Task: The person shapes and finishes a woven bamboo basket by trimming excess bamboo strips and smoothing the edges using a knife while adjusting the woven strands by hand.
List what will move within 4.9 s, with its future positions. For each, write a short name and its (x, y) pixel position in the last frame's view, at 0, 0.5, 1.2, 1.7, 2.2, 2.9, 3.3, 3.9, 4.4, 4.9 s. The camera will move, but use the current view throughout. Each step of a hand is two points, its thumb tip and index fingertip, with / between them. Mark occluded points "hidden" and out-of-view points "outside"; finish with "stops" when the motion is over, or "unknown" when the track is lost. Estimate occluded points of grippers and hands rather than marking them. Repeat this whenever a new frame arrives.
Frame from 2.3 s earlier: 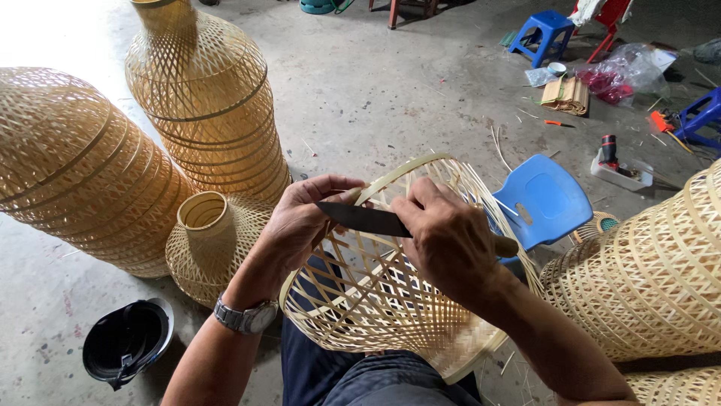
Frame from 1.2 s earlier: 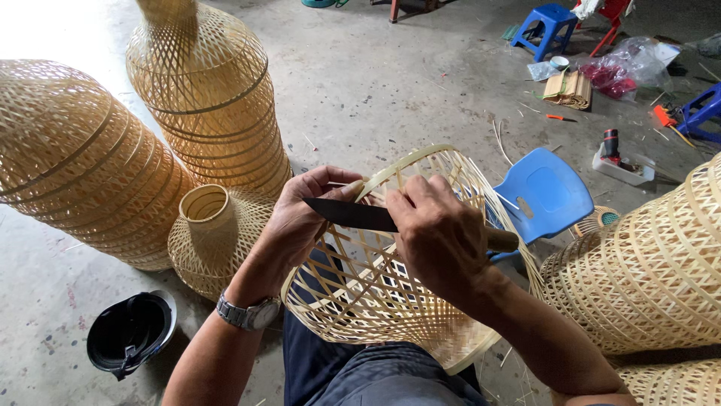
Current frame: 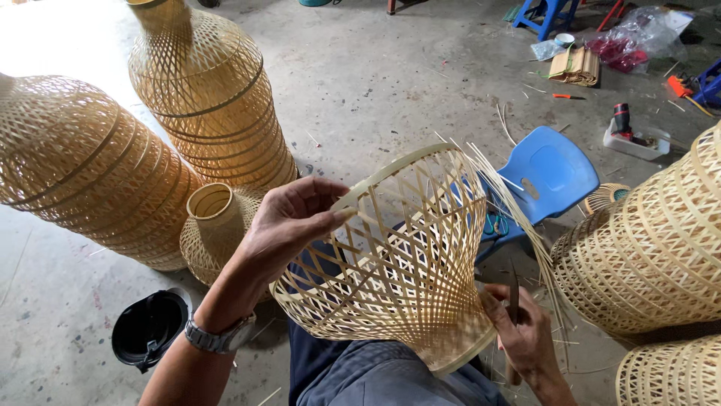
woven bamboo basket with narrow neck: (406, 262) (409, 264) (407, 264) (423, 250) (419, 251) (421, 256) (420, 257) (419, 254) (418, 254) (415, 248)
dark-bladed knife with wooden handle: (514, 316) (507, 318) (506, 327) (537, 307) (544, 295) (550, 298) (548, 298) (548, 295) (548, 295) (547, 275)
left hand: (346, 213)/(352, 193) (346, 217)/(339, 200) (357, 225)/(360, 214) (351, 225)/(354, 200) (334, 243)/(332, 199) (348, 265)/(352, 234) (338, 262)/(343, 227) (340, 259)/(342, 219) (337, 258)/(341, 222) (324, 276)/(354, 248)
right hand: (489, 299)/(488, 296) (485, 308)/(483, 304) (486, 314)/(482, 308) (508, 299)/(526, 268) (513, 290)/(531, 250) (515, 290)/(535, 250) (514, 292)/(533, 251) (514, 291)/(532, 252) (515, 293)/(531, 253) (517, 267)/(530, 228)

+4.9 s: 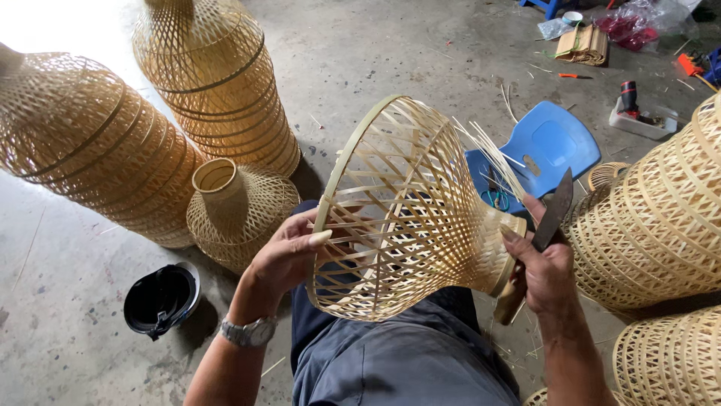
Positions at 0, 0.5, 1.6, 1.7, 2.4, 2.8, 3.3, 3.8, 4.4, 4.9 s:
woven bamboo basket with narrow neck: (411, 217) (392, 215) (371, 203) (370, 204) (367, 200) (367, 200) (373, 214) (360, 174) (354, 183) (355, 180)
dark-bladed knife with wooden handle: (540, 244) (496, 219) (408, 264) (408, 263) (398, 260) (402, 256) (487, 195) (489, 180) (478, 181) (480, 184)
left hand: (322, 237)/(351, 213) (323, 233)/(354, 207) (328, 252)/(338, 211) (328, 252)/(339, 211) (328, 260)/(338, 213) (331, 260)/(338, 215) (315, 276)/(329, 225) (253, 220)/(314, 190) (292, 226)/(318, 193) (296, 229)/(320, 194)
right hand: (510, 236)/(524, 200) (485, 202)/(491, 176) (377, 271)/(369, 229) (377, 272)/(370, 229) (373, 262)/(370, 212) (370, 262)/(369, 213) (456, 185)/(475, 172) (458, 178)/(462, 178) (447, 182)/(448, 173) (447, 182)/(448, 175)

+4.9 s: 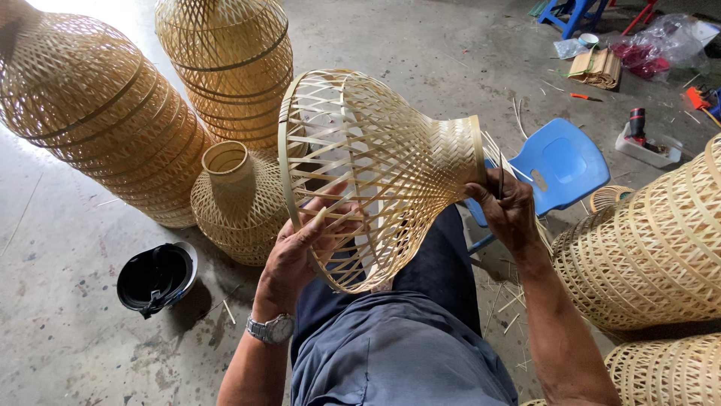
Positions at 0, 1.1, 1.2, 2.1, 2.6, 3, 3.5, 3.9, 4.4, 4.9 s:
woven bamboo basket with narrow neck: (377, 175) (367, 207) (366, 207) (379, 199) (381, 202) (390, 193) (386, 206) (385, 207) stops
dark-bladed knife with wooden handle: (500, 192) (475, 183) (475, 181) (478, 168) (471, 162) (478, 161) (474, 167) stops
left hand: (318, 218)/(342, 185) (299, 201)/(330, 181) (299, 199)/(329, 185) (288, 234)/(349, 208) (318, 227)/(366, 204) (333, 242)/(372, 215) (345, 251)/(367, 214) (348, 260)/(372, 211) (349, 267)/(373, 217) (352, 270)/(371, 222)
right hand: (467, 187)/(468, 180) (449, 182)/(450, 180) (448, 180)/(453, 181) (450, 166)/(463, 179) (448, 160)/(464, 170) (457, 160)/(470, 171) (451, 168)/(467, 183) stops

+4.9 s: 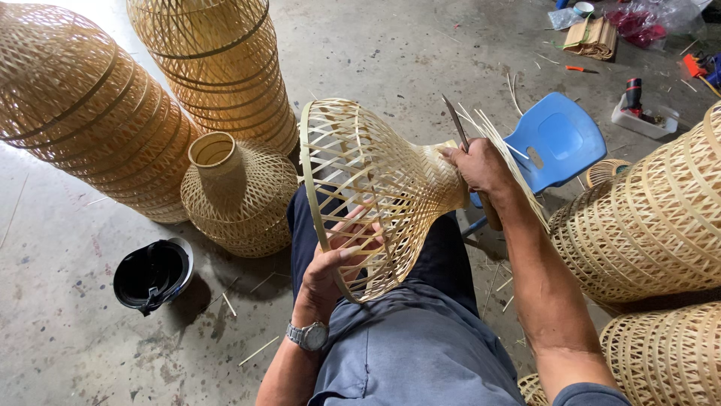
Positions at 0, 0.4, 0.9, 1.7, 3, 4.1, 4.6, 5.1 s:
woven bamboo basket with narrow neck: (379, 195) (379, 196) (378, 196) (371, 195) (359, 191) (359, 197) (352, 192) (346, 193)
dark-bladed knife with wooden handle: (466, 150) (467, 151) (466, 150) (461, 149) (469, 159) (469, 166) (378, 256) (371, 260)
left hand: (348, 254)/(366, 205) (349, 255)/(367, 206) (348, 254)/(366, 207) (303, 229)/(344, 187) (280, 201)/(322, 172) (294, 206)/(327, 178) (295, 210)/(315, 175) (295, 212)/(313, 177)
right hand: (443, 152)/(459, 165) (442, 152)/(458, 164) (442, 152)/(458, 164) (439, 151)/(456, 156) (441, 162)/(444, 168) (438, 160)/(446, 154) (376, 254)/(361, 213) (360, 263)/(359, 216)

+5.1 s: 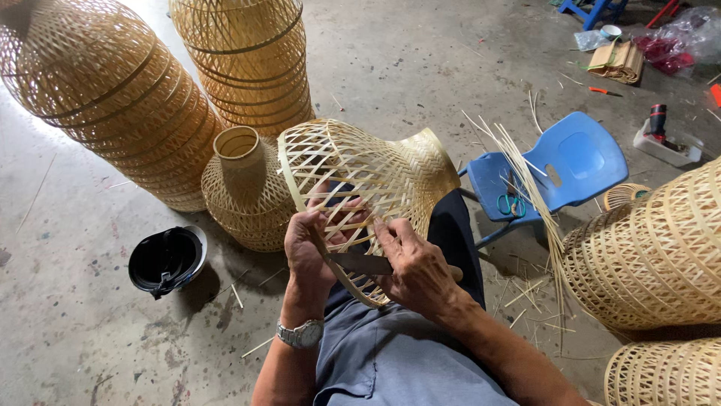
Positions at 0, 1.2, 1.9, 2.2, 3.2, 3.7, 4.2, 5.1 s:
woven bamboo basket with narrow neck: (366, 197) (368, 197) (370, 193) (370, 191) (383, 196) (391, 189) (401, 186) (419, 189)
dark-bladed knife with wooden handle: (386, 266) (381, 256) (390, 244) (386, 233) (495, 174) (526, 184) (533, 209) (548, 250)
left hand: (315, 213)/(333, 179) (321, 214)/(334, 183) (327, 218)/(339, 183) (327, 222)/(338, 187) (327, 232)/(344, 191) (322, 221)/(332, 223) (322, 228)/(332, 225) (340, 206)/(327, 178)
right hand: (375, 269)/(378, 221) (346, 277)/(377, 208) (359, 251)/(383, 192) (352, 247)/(371, 188) (464, 159)/(499, 140) (488, 174)/(487, 171) (498, 195)/(495, 198) (509, 231)/(520, 220)

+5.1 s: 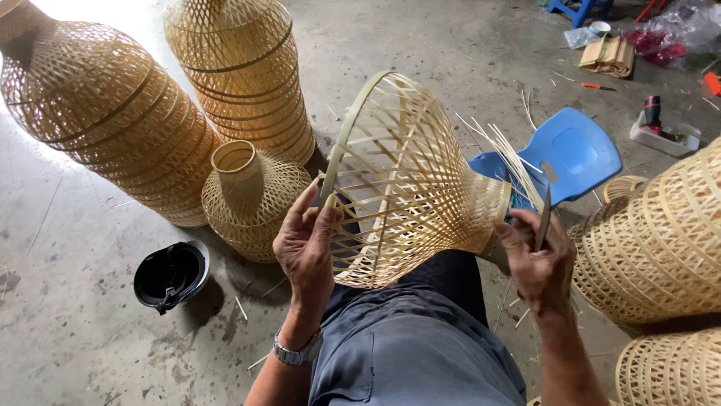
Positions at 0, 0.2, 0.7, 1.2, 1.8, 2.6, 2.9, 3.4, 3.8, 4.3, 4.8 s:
woven bamboo basket with narrow neck: (408, 189) (418, 190) (431, 190) (437, 187) (428, 185) (434, 187) (433, 184) (418, 186) (432, 173) (429, 171) (409, 182)
dark-bladed knife with wooden handle: (540, 242) (468, 251) (425, 262) (414, 251) (459, 236) (416, 255) (415, 248) (468, 223) (416, 229) (416, 228) (458, 216)
left hand: (330, 211)/(316, 185) (360, 216)/(350, 188) (368, 222)/(354, 189) (376, 228)/(362, 196) (370, 227)/(354, 194) (375, 225)/(360, 188) (367, 224)/(353, 186) (351, 215)/(360, 199) (374, 221)/(364, 193) (370, 217)/(363, 193) (335, 181)/(345, 165)
right hand: (500, 226)/(511, 215) (437, 230)/(446, 214) (405, 240)/(416, 211) (398, 243)/(403, 204) (424, 212)/(422, 195) (396, 250)/(386, 207) (394, 249)/(390, 204) (437, 209)/(433, 204) (397, 231)/(389, 198) (391, 230)/(388, 200) (425, 209)/(417, 197)

